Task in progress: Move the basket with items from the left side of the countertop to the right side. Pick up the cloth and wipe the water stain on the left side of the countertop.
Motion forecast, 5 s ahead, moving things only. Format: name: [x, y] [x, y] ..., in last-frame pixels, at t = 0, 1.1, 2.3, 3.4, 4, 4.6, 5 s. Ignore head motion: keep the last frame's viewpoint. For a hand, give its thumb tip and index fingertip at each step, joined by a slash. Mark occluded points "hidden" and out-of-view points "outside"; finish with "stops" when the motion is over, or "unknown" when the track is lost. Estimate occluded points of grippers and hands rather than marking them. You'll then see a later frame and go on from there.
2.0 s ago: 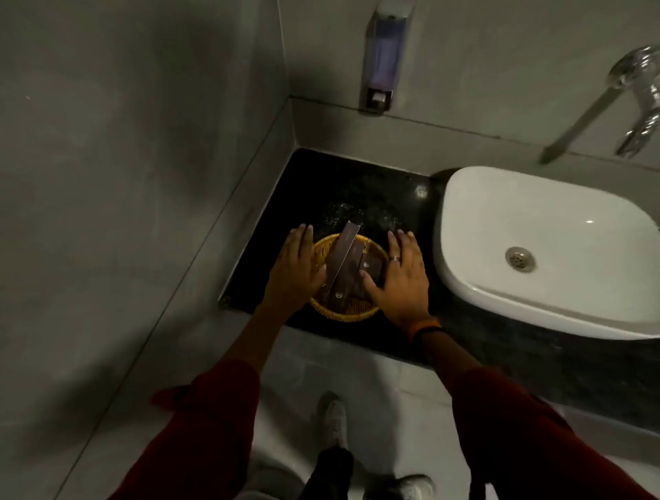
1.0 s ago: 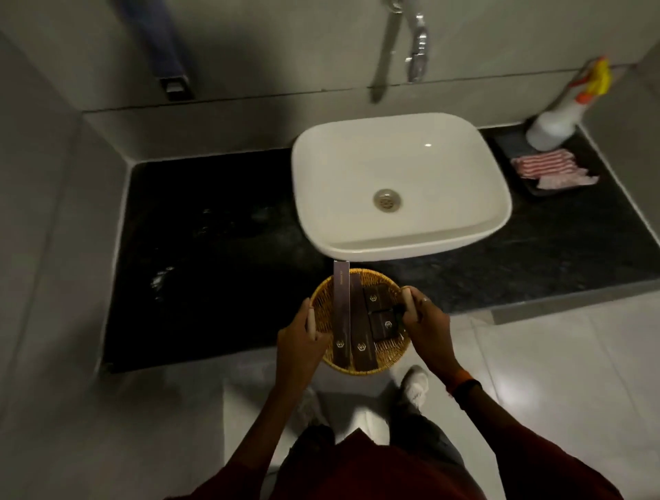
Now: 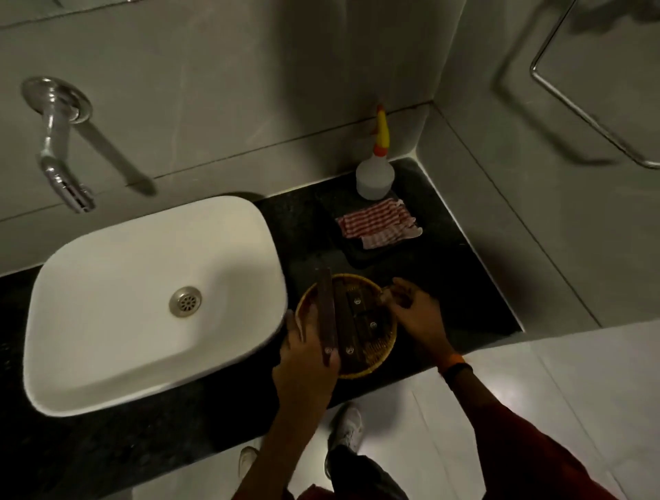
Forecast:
red and white checked cloth: [378, 224] [356, 216] [4, 475] outside outside outside outside
left hand: [337, 348]/[313, 308] [345, 195]/[348, 191] outside outside outside outside outside
right hand: [383, 299]/[390, 282] [377, 187]/[370, 182] outside/[33, 424] outside [4, 444]/[43, 385] outside/[40, 389] outside

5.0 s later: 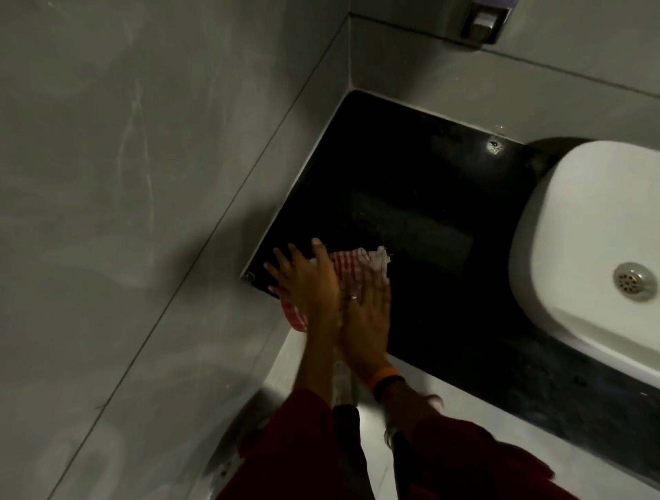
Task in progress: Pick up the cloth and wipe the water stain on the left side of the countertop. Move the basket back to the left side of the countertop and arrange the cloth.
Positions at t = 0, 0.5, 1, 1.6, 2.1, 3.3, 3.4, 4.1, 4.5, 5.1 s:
round wicker basket with toiletries: outside outside outside outside outside outside outside outside [608, 472] [392, 279]
red and white checked cloth: [335, 280] [377, 317] [412, 299] [487, 375] [460, 326] [447, 210] stops
left hand: [314, 242]/[289, 244] [302, 217]/[311, 220] [368, 252]/[370, 239] [455, 358]/[456, 350] [433, 301]/[429, 289] [617, 437]/[611, 418] [636, 441]/[630, 414] outside [566, 431]/[567, 410] [348, 262]/[345, 233]
right hand: [327, 299]/[356, 267] [378, 335]/[375, 311] [435, 306]/[440, 268] [506, 392]/[512, 387] [497, 337]/[500, 311] [638, 462]/[645, 434] outside outside outside [448, 291]/[449, 278]

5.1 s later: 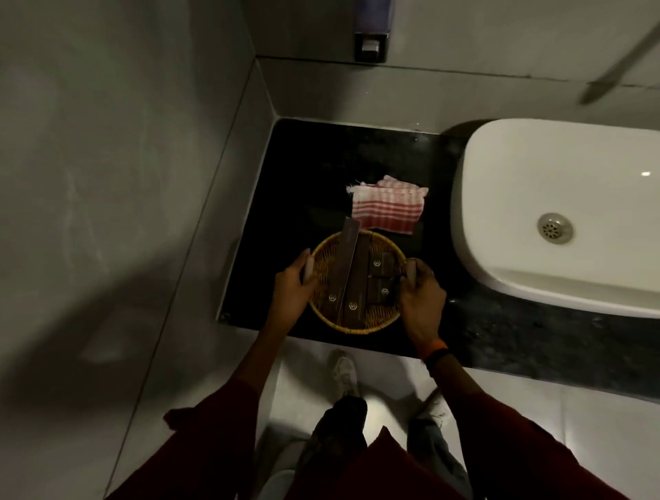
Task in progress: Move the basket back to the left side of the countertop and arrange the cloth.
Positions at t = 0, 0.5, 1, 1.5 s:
round wicker basket with toiletries: [357, 281] [360, 264] stops
red and white checked cloth: [388, 205] [385, 203] [405, 146] outside
left hand: [314, 277]/[305, 251] [353, 193]/[341, 180] [390, 146]/[387, 141] outside
right hand: [407, 278]/[405, 266] [408, 210]/[421, 186] [426, 146]/[431, 136] outside

